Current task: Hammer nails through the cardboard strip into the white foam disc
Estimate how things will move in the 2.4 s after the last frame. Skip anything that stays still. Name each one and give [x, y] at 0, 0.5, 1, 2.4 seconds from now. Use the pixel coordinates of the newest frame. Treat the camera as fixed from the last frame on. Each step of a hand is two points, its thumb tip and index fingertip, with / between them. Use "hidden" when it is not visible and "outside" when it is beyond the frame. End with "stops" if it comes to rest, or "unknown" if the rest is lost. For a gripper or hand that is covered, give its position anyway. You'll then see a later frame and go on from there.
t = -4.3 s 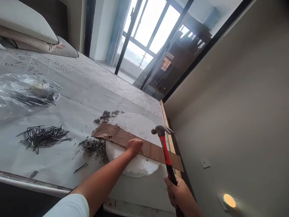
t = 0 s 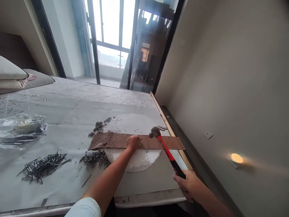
red and black claw hammer: [168, 153] [159, 146] [159, 145] [163, 153]
left hand: [142, 138]/[140, 142] [142, 141]/[141, 144] [141, 141]/[141, 144] [122, 148]/[127, 148]
right hand: [173, 176]/[175, 181] [158, 164]/[164, 168] [156, 165]/[163, 168] [161, 170]/[169, 176]

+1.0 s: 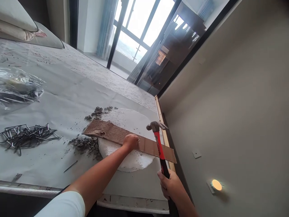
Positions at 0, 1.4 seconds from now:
red and black claw hammer: [161, 153] [164, 162]
left hand: [139, 141]/[138, 144] [122, 144]/[126, 144]
right hand: [154, 172]/[159, 178] [159, 180]/[163, 188]

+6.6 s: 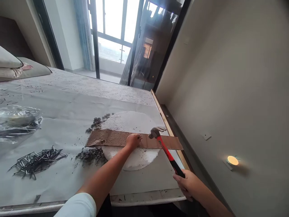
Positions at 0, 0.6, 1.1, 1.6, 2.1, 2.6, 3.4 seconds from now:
red and black claw hammer: [168, 153] [161, 142] [160, 154] [160, 166] [138, 194] [139, 194] [133, 190]
left hand: [142, 138]/[141, 141] [141, 139]/[141, 142] [138, 140]/[140, 139] [130, 134]/[133, 133] [125, 144]/[129, 145] [132, 166]/[134, 165] [125, 159]/[129, 150]
right hand: [171, 175]/[175, 179] [160, 161]/[166, 165] unknown

